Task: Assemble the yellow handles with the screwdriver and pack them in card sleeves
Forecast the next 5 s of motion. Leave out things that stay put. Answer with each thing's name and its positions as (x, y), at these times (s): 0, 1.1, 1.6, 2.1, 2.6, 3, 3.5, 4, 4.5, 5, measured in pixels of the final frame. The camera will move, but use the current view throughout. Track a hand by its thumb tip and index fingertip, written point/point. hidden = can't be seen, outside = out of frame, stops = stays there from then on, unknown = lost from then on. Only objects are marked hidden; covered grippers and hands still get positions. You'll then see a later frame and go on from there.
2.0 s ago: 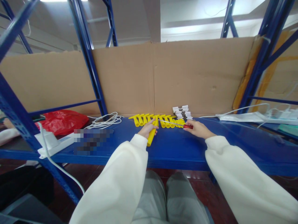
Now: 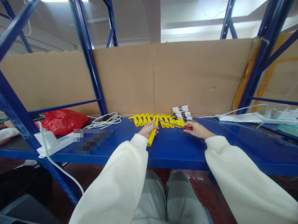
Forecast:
red-handled screwdriver: (184, 127) (184, 127) (184, 126) (184, 126) (185, 127) (185, 126) (186, 127) (191, 129) stops
right hand: (183, 129)/(184, 129) (183, 128)/(184, 127) (183, 127)/(185, 129) (184, 128)/(186, 129) (184, 128)/(185, 129) (186, 127)/(187, 129) (186, 128)/(186, 129) (192, 130)/(191, 130) (192, 131)/(191, 132) (189, 131)/(189, 131)

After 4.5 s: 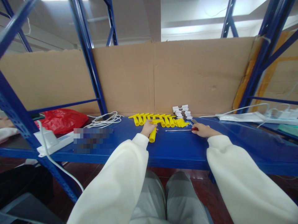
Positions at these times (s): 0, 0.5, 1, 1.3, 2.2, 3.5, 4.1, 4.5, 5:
left hand: (158, 125)/(153, 120) (161, 126)/(157, 121) (157, 125)/(153, 120) (158, 128)/(155, 122) (158, 125)/(155, 122) (155, 124)/(154, 121) (155, 124)/(154, 121) (155, 124)/(154, 121) (158, 124)/(157, 127)
right hand: (192, 130)/(191, 131) (190, 130)/(190, 130) (190, 130)/(188, 127) (190, 129)/(188, 125) (196, 127)/(194, 128) unknown

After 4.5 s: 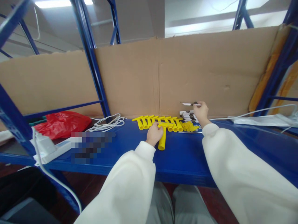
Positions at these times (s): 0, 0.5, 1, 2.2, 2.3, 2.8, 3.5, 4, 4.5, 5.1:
yellow scraper handle: (163, 136) (163, 135) (163, 130) (170, 128) (171, 128) (178, 129) (179, 138) (177, 137) stops
black and white card sleeve: (190, 104) (194, 112) (188, 111) (170, 124) (171, 124) (171, 120) (172, 120) (174, 118) stops
left hand: (161, 128)/(160, 124) (164, 128)/(163, 132) (165, 123)/(163, 126) (160, 121)/(160, 121) (161, 121)/(161, 120) (162, 121)/(164, 121) (167, 116)/(171, 120) (170, 123)/(167, 125) (179, 136)/(174, 124) (177, 133)/(172, 117)
right hand: (195, 104)/(196, 103) (200, 112)/(206, 111) (191, 115)/(197, 114) (176, 122)/(182, 125) (176, 122)/(182, 125) (179, 121)/(183, 124) (177, 119)/(184, 123) (179, 117)/(185, 122) (179, 118)/(185, 122) (176, 123)/(179, 126)

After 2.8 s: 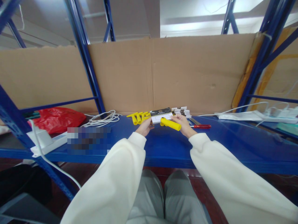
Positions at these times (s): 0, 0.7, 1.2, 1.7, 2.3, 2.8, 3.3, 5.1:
yellow scraper handle: (168, 123) (169, 131) (167, 130) (167, 131) (166, 130) (172, 131) (173, 132) (248, 129)
black and white card sleeve: (162, 115) (163, 115) (165, 113) (164, 113) (163, 113) (163, 112) (163, 113) (235, 119)
left hand: (154, 116)/(156, 116) (158, 111)/(162, 115) (161, 118)/(159, 120) (168, 129)/(165, 119) (167, 127)/(163, 113) (167, 130)/(167, 113) (165, 129)/(165, 113) (168, 124)/(169, 114)
right hand: (169, 116)/(173, 119) (168, 114)/(174, 118) (170, 113)/(175, 117) (169, 113)/(174, 117) (166, 117)/(169, 120) (162, 123)/(164, 116) (165, 126)/(162, 119) (242, 130)/(246, 124)

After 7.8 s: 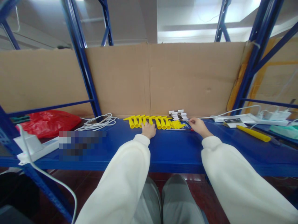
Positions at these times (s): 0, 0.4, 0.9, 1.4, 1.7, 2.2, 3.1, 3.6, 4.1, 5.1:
yellow scraper handle: (150, 121) (152, 120) (154, 112) (145, 110) (149, 111) (152, 112) (150, 123) (151, 127) stops
left hand: (155, 129)/(156, 126) (155, 125)/(157, 124) (153, 113)/(153, 112) (154, 118)/(147, 111) (153, 121)/(149, 115) (153, 118)/(151, 114) (150, 126)/(150, 118) (152, 128)/(153, 126) stops
right hand: (190, 122)/(187, 123) (189, 122)/(186, 122) (190, 123)/(187, 123) (193, 128)/(191, 129) (195, 127)/(195, 128) (197, 126)/(197, 126) (189, 122)/(195, 124) (192, 123)/(196, 125) (196, 124)/(196, 125) (197, 120)/(198, 120)

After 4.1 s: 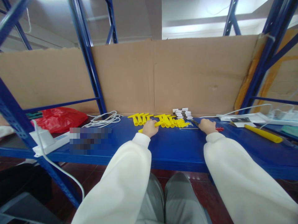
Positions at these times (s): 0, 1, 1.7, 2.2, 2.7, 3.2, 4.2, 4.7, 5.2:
metal scraper blade: (196, 123) (197, 120) (178, 120) (172, 121) (172, 120) (174, 123) (172, 126) stops
left hand: (156, 126)/(158, 124) (157, 128)/(159, 125) (163, 128)/(163, 124) (162, 127)/(163, 123) (161, 126)/(163, 123) (162, 127)/(164, 124) (165, 130)/(170, 124) (164, 130)/(170, 126) (165, 129)/(171, 127)
right hand: (200, 123)/(200, 124) (202, 119)/(202, 119) (178, 118)/(174, 119) (174, 125)/(169, 125) (175, 126)/(171, 127) (175, 122)/(174, 121) (169, 127)/(171, 127) (170, 129)/(173, 129) (171, 125)/(173, 127)

